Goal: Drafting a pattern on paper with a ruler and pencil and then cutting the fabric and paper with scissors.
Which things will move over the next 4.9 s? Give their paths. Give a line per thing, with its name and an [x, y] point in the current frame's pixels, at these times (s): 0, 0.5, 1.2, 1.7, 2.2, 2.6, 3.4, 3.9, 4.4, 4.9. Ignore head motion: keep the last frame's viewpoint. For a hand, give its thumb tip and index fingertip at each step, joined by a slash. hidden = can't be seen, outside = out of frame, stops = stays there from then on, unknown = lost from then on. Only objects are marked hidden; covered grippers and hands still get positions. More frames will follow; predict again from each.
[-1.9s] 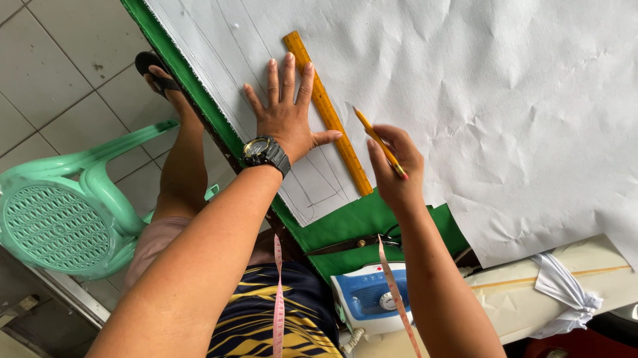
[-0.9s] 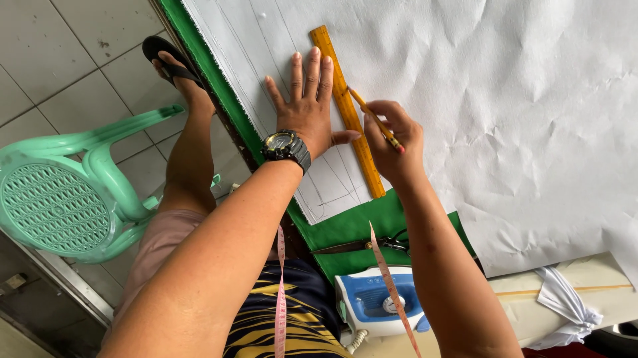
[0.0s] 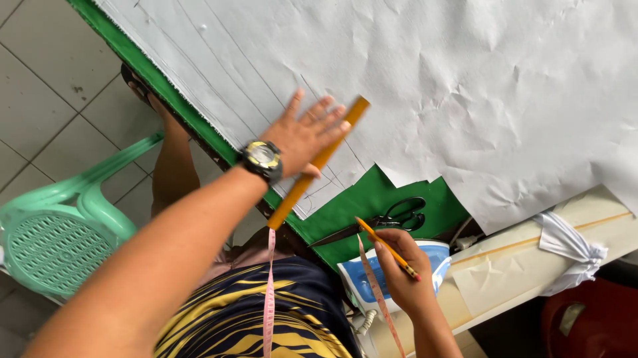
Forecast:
orange wooden ruler: [319, 162] [341, 179] [338, 180] [337, 181] [306, 139] [294, 129] [329, 174] [348, 173] [350, 173] [333, 184]
yellow pencil: [388, 249] [367, 211] [365, 207] [350, 218] [372, 256] [374, 248] [372, 238] [366, 216] [359, 208] [346, 205]
left hand: [323, 176]/[349, 123] [322, 192]/[375, 149] [319, 190]/[375, 152] [320, 189]/[375, 152] [315, 164]/[295, 92] [308, 158]/[287, 86] [312, 195]/[355, 144] [320, 196]/[371, 160] [316, 196]/[373, 161] [313, 193]/[369, 160]
right hand: [377, 245]/[375, 236] [360, 210]/[369, 194] [359, 206]/[366, 191] [341, 216]/[346, 203] [362, 250]/[360, 239] [366, 242]/[364, 231] [367, 233]/[369, 220] [359, 215]/[370, 200] [352, 206]/[366, 192] [339, 200]/[356, 187]

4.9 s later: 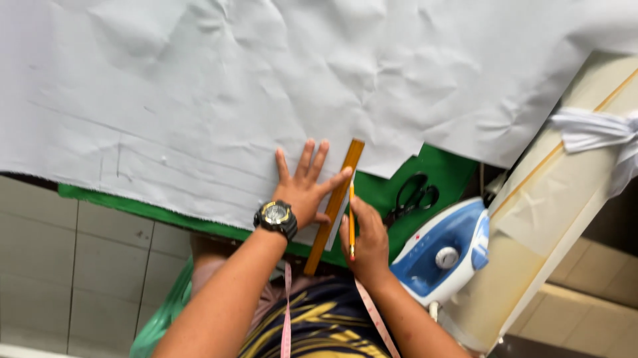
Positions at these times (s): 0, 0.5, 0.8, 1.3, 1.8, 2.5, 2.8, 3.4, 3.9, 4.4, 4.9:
orange wooden ruler: [335, 206] [336, 205] [261, 184] [262, 182] [284, 189] [290, 189] [291, 189] [290, 188] [288, 185] [288, 189] [237, 152]
yellow pencil: [352, 220] [367, 264] [383, 240] [352, 250] [364, 251] [362, 245] [362, 242] [259, 153] [238, 135] [262, 132] [345, 169]
left hand: [325, 222]/[350, 169] [334, 220]/[340, 162] [277, 190]/[215, 168] [281, 191]/[216, 169] [303, 197]/[237, 175] [309, 196]/[245, 176] [309, 196]/[246, 175] [311, 195]/[247, 172] [308, 192]/[247, 171] [308, 196]/[248, 172] [260, 157]/[190, 136]
right hand: [345, 219]/[351, 201] [355, 261]/[353, 245] [370, 238]/[367, 225] [346, 251]/[339, 237] [355, 251]/[350, 235] [355, 248]/[348, 230] [355, 245]/[349, 227] [241, 160]/[237, 158] [226, 146]/[219, 148] [242, 134]/[229, 130] [328, 168]/[324, 158]

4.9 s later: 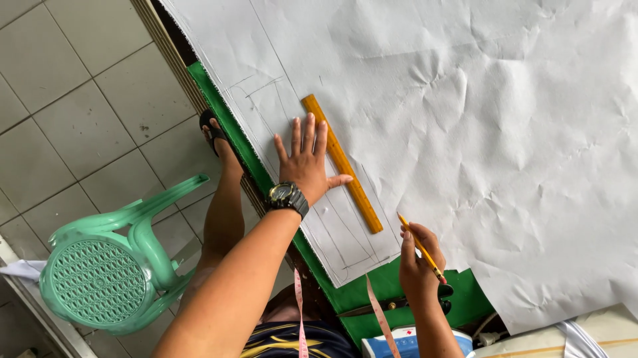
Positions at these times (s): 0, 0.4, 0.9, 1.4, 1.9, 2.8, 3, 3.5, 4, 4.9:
orange wooden ruler: [342, 163] [341, 146] [340, 142] [342, 142] [341, 141] [274, 84] [271, 69] [277, 75] [285, 92] [289, 95]
yellow pencil: [422, 248] [418, 230] [410, 211] [379, 149] [342, 93] [366, 161] [361, 156] stops
left hand: [352, 180]/[322, 122] [350, 161]/[322, 101] [349, 160]/[322, 101] [351, 160]/[323, 101] [348, 156]/[322, 101] [285, 103]/[253, 37] [285, 95]/[250, 22] [288, 101]/[256, 34] [295, 117]/[264, 51] [296, 121]/[270, 54]
right hand: [409, 236]/[410, 226] [405, 218]/[404, 210] [396, 197]/[400, 188] [368, 140]/[370, 128] [331, 91]/[329, 82] [349, 165]/[370, 145] [347, 161]/[366, 141] stops

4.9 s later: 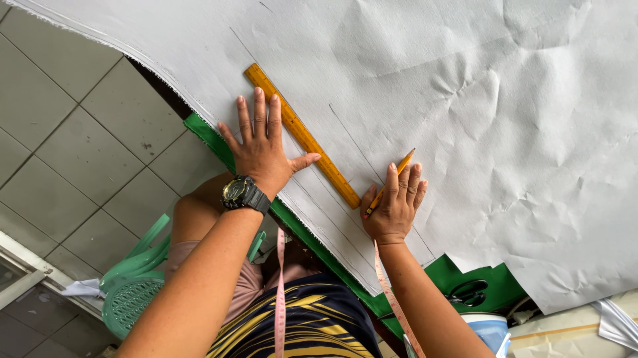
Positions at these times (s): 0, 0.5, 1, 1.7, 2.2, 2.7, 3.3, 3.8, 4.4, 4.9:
orange wooden ruler: [304, 136] [301, 139] [302, 140] [302, 140] [326, 119] [328, 121] [341, 185] [346, 189] [341, 193] [370, 198]
yellow pencil: [390, 183] [365, 172] [283, 37] [343, 45] [429, 182] [406, 205] [388, 229] [354, 243] [331, 250] [379, 302]
left hand: [316, 160]/[275, 97] [317, 161]/[273, 98] [313, 162]/[274, 101] [316, 160]/[275, 100] [339, 143]/[301, 78] [340, 144]/[301, 77] [324, 201]/[372, 155] [325, 202]/[380, 164] [323, 204]/[382, 169] [373, 215]/[358, 156]
right hand: [374, 189]/[392, 166] [353, 160]/[355, 147] [260, 48]/[259, 50] [314, 36]/[305, 29] [414, 166]/[415, 159] [393, 187]/[392, 176] [379, 213]/[383, 202] [350, 231]/[363, 221] [329, 241]/[345, 233] [374, 288]/[389, 278]

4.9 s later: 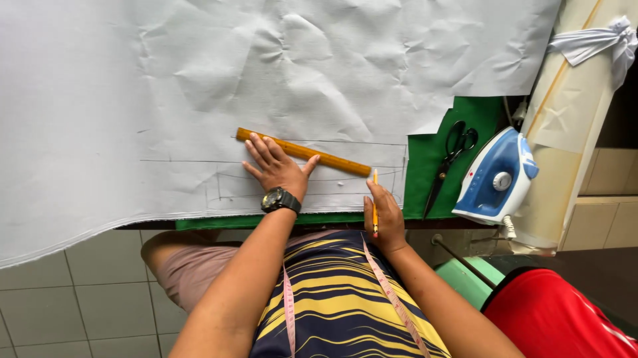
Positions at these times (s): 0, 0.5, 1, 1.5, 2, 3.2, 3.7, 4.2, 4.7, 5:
orange wooden ruler: [304, 152] [344, 150] [349, 149] [364, 149] [365, 146] [361, 148] [356, 150] [359, 149] [310, 156] [271, 156]
yellow pencil: [375, 203] [388, 171] [391, 171] [415, 169] [418, 168] [321, 125] [317, 123] [315, 118] [340, 154] [290, 246]
left hand: [319, 159]/[267, 139] [328, 185]/[312, 153] [331, 186]/[319, 151] [340, 184]/[334, 151] [341, 182]/[336, 149] [342, 191]/[329, 159] [339, 192]/[328, 156] [339, 192]/[329, 154] [308, 184]/[296, 154] [281, 166]/[263, 130]
right hand: [364, 199]/[364, 183] [374, 173]/[385, 153] [378, 174]/[389, 153] [404, 168]/[413, 150] [410, 167]/[415, 148] [304, 134]/[303, 132] [302, 132]/[299, 132] [297, 132]/[295, 133] [326, 145]/[320, 138] [282, 230]/[276, 219]

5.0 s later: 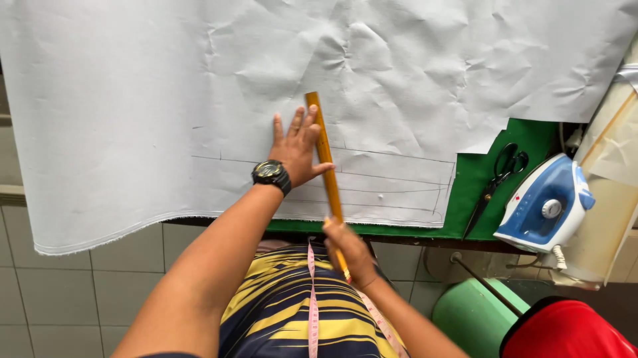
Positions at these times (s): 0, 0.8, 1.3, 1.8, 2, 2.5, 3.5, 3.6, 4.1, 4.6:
orange wooden ruler: [325, 159] [340, 160] [341, 159] [315, 157] [281, 163] [270, 145] stops
yellow pencil: [338, 253] [366, 183] [362, 173] [378, 224] [352, 216] [338, 169] [338, 177] [338, 180] [338, 178] [288, 151]
left hand: [333, 169]/[318, 131] [338, 178]/[351, 123] [338, 176]/[349, 122] [324, 174]/[299, 122] [283, 176]/[245, 139] [269, 166]/[227, 136] [271, 173]/[236, 140] [269, 172]/[235, 140] [268, 170]/[235, 138] [277, 154]/[236, 139]
right hand: [330, 235]/[326, 223] [361, 179]/[363, 164] [356, 171]/[357, 157] [370, 220]/[368, 209] [342, 218]/[340, 201] [328, 180]/[329, 157] [330, 187]/[330, 165] [330, 188]/[330, 165] [330, 189]/[330, 167] [279, 152]/[273, 134]

